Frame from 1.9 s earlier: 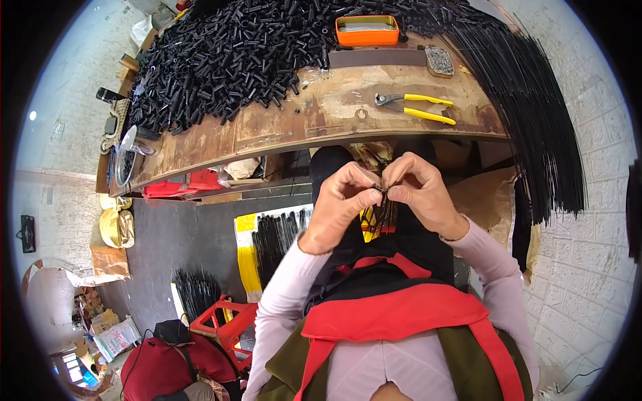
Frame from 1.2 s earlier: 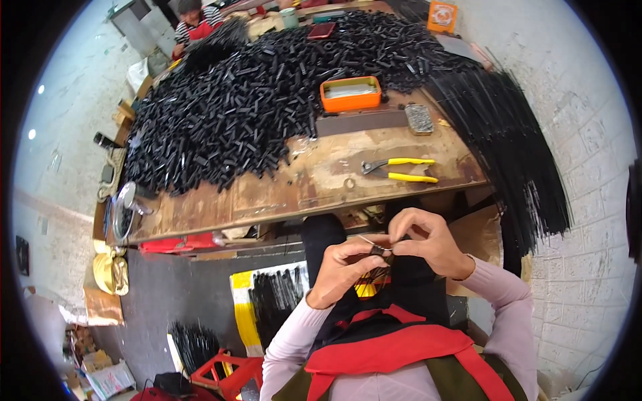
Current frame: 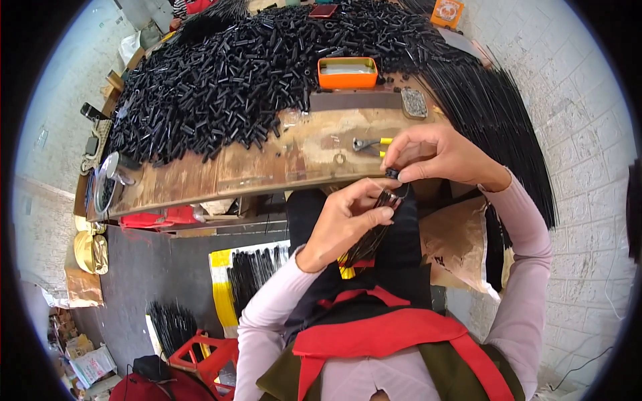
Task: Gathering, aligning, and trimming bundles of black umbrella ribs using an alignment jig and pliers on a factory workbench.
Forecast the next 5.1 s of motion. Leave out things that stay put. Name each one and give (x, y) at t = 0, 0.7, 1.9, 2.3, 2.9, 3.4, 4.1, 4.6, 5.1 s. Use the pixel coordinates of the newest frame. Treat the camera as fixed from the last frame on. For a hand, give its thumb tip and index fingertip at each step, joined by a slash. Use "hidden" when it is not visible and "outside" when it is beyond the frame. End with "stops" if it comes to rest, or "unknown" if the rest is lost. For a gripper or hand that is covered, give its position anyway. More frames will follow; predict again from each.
bundle of black umbrella ribs: (369, 233) (367, 266) (365, 263) (366, 263) (369, 269) (367, 263) (336, 247) (325, 245) (309, 232)
small black plastic cap: (391, 173) (399, 212) (397, 208) (400, 209) (402, 213) (396, 217) (326, 194) (314, 184) (283, 183)
left hand: (389, 213)/(393, 187) (390, 242)/(398, 225) (392, 236)/(398, 217) (392, 234)/(400, 218) (393, 231)/(394, 221) (384, 229)/(392, 227) (334, 216)/(319, 200) (320, 208)/(305, 176) (294, 198)/(289, 179)
right hand: (403, 177)/(392, 161) (411, 216)/(400, 203) (409, 210)/(402, 203) (411, 211)/(407, 205) (403, 225)/(407, 212) (405, 232)/(410, 219) (343, 208)/(342, 159) (337, 211)/(337, 211) (306, 230)/(307, 228)

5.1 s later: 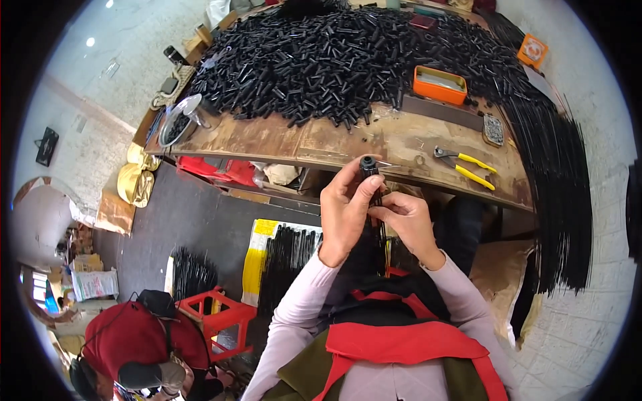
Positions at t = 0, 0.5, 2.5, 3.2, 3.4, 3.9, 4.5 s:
yellow-handled pliers: (465, 165) (465, 165) (427, 240) (433, 287) (441, 241) (457, 242) (454, 267)
bundle of black umbrella ribs: (376, 216) (378, 220) (380, 254) (388, 284) (390, 256) (399, 251) (398, 258)
small black plastic cap: (368, 162) (370, 170) (374, 219) (390, 256) (389, 226) (403, 217) (402, 227)
left hand: (376, 179)/(374, 161) (373, 179)/(381, 169) (392, 232)/(401, 203) (407, 275)/(420, 246) (411, 245)/(418, 218) (424, 231)/(428, 216) (416, 244)/(428, 225)
right hand: (373, 214)/(373, 213) (376, 222)/(378, 225) (436, 239)/(428, 209) (429, 310)/(430, 279) (441, 255)/(449, 226) (455, 255)/(457, 226) (451, 291)/(435, 274)

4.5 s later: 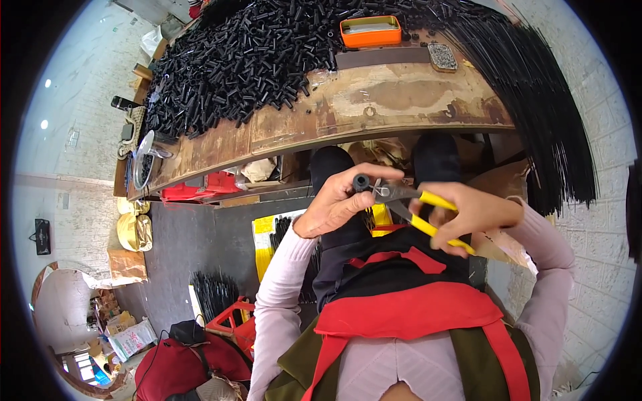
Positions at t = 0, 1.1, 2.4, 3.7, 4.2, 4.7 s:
yellow-handled pliers: (421, 212) (427, 196) (459, 68) (431, 171) (437, 173) (433, 170)
bundle of black umbrella ribs: (367, 216) (377, 206) (376, 169) (373, 211) stops
small black plastic cap: (361, 182) (373, 182) (375, 138) (375, 173) (374, 174) (371, 168)
left hand: (377, 196)/(394, 172) (387, 193)/(389, 181) (374, 134)/(388, 122) (364, 172)/(395, 158) (365, 176)/(395, 155) (365, 169)/(390, 149)
right hand: (439, 237)/(419, 222) (422, 207)/(434, 201) (447, 71)/(444, 76) (395, 182)/(398, 172) (394, 184)/(399, 172) (392, 175)/(392, 167)

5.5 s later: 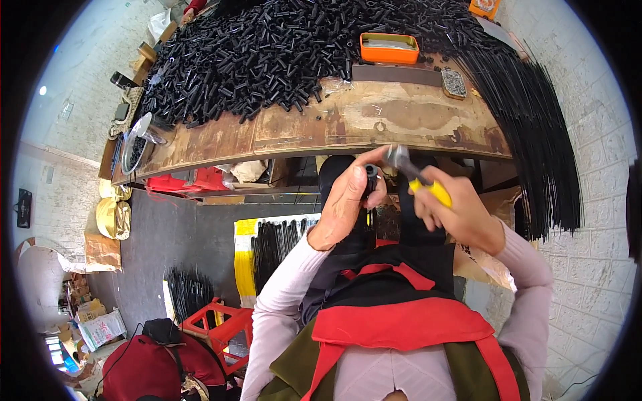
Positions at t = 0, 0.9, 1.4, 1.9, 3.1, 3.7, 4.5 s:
yellow-handled pliers: (419, 180) (430, 217) (434, 208) (436, 115) (444, 123) stops
bundle of black umbrella ribs: (367, 206) (378, 219) (386, 220) (222, 150) hidden hidden hidden
small black plastic cap: (370, 172) (383, 189) (389, 189) hidden hidden hidden hidden
bundle of black umbrella ribs: hidden hidden hidden hidden hidden (557, 117) (462, 78)
left hand: (362, 167)/(392, 152) (376, 183)/(393, 197) (381, 180)/(409, 184) (208, 142)/(226, 141) (333, 184)/(339, 177) (344, 189)/(353, 183) (467, 95)/(475, 97)
right hand: (417, 198)/(415, 192) (430, 228)/(434, 240) (437, 221)/(427, 204) (447, 125)/(441, 106) (508, 127)/(515, 124) (536, 91)/(540, 99) (506, 73)/(502, 83)

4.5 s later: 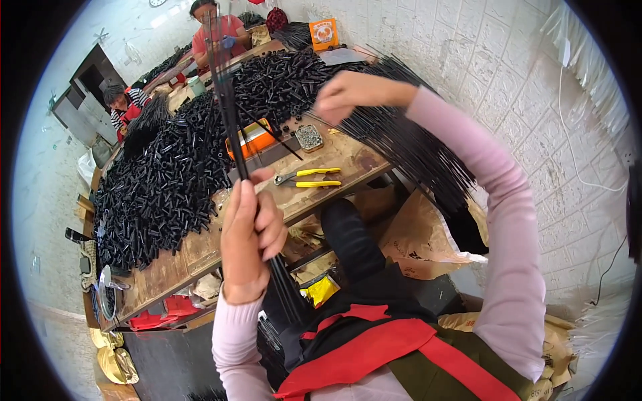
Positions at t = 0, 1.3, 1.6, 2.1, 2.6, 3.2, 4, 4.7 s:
bundle of black umbrella ribs: (244, 170) (222, 184) (222, 209) (242, 221) (247, 228) (245, 200) (250, 198) (235, 187)
left hand: (248, 182)/(268, 171) (240, 228)/(250, 208) (216, 222)/(245, 209) (242, 223)/(261, 211) (241, 233)/(267, 220) (220, 211)/(254, 197) (237, 211)/(238, 199) (248, 217)/(247, 202)
right hand: (318, 108)/(326, 116) (201, 73)/(194, 102) (182, 139)/(172, 149) (198, 163)/(190, 170) (210, 183)/(201, 188) (236, 218)/(228, 213) (262, 233)/(253, 228) (262, 156)/(264, 153)

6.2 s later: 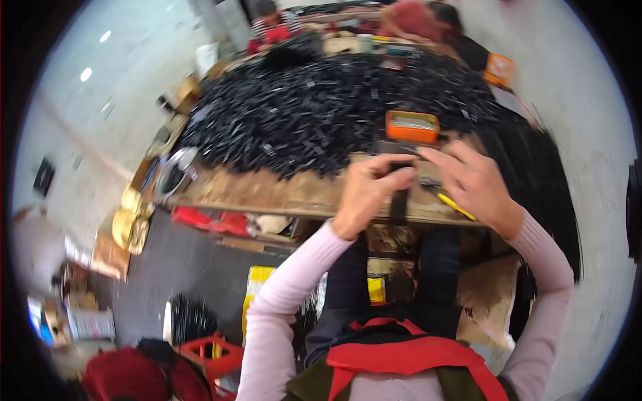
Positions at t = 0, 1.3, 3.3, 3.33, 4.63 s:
thin silver wire: (413, 151) (426, 170) hidden hidden (400, 216)
left hand: (410, 173)/(414, 160) (407, 175)/(414, 164) (408, 234)/(425, 201) stops
right hand: (450, 174)/(428, 150) (449, 186)/(443, 168) (428, 126)/(427, 126) (428, 124)/(428, 125) (434, 152)/(425, 144)

